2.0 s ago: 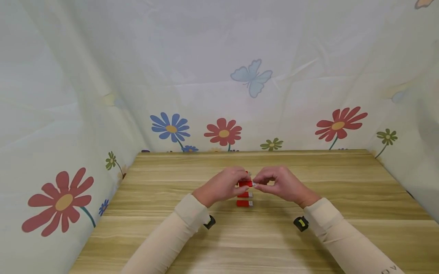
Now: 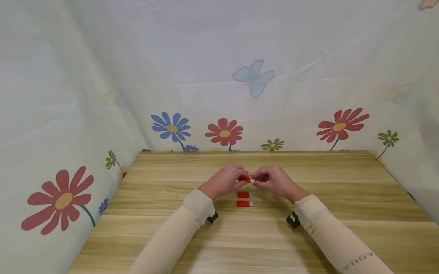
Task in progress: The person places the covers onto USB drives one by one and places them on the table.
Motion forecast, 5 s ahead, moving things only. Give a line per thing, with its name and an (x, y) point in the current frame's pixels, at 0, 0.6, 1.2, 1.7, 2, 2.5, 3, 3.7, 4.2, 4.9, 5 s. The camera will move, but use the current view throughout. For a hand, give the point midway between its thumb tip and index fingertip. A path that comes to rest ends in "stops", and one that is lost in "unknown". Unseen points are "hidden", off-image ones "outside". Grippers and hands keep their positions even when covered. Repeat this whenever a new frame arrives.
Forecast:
red USB drive: (246, 180) (245, 183) (245, 186) stops
clear USB cover: (252, 180) (251, 183) (250, 186) stops
left hand: (251, 182) (250, 184) (249, 187) (249, 187) (249, 188) (248, 189) (247, 182) (249, 173) (250, 175) stops
right hand: (253, 180) (253, 183) (251, 186) (253, 187) (252, 188) (254, 188) (256, 182) (265, 169) (264, 172) stops

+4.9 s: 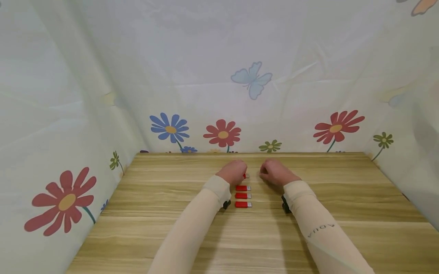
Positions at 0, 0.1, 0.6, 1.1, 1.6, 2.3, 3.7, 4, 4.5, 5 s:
left hand: (246, 175) (245, 177) (242, 178) (242, 177) (244, 176) (246, 178) (252, 185) stops

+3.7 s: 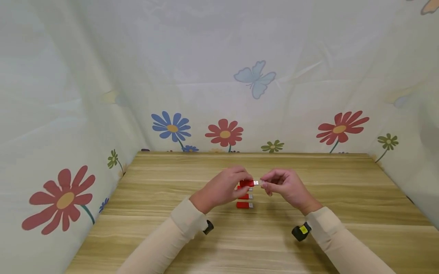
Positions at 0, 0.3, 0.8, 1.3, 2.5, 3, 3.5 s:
clear USB cover: (261, 183) (261, 183) (261, 182) (258, 182) (256, 179) (253, 177) (251, 178)
right hand: (264, 181) (264, 181) (263, 181) (261, 182) (257, 181) (254, 178) (253, 180)

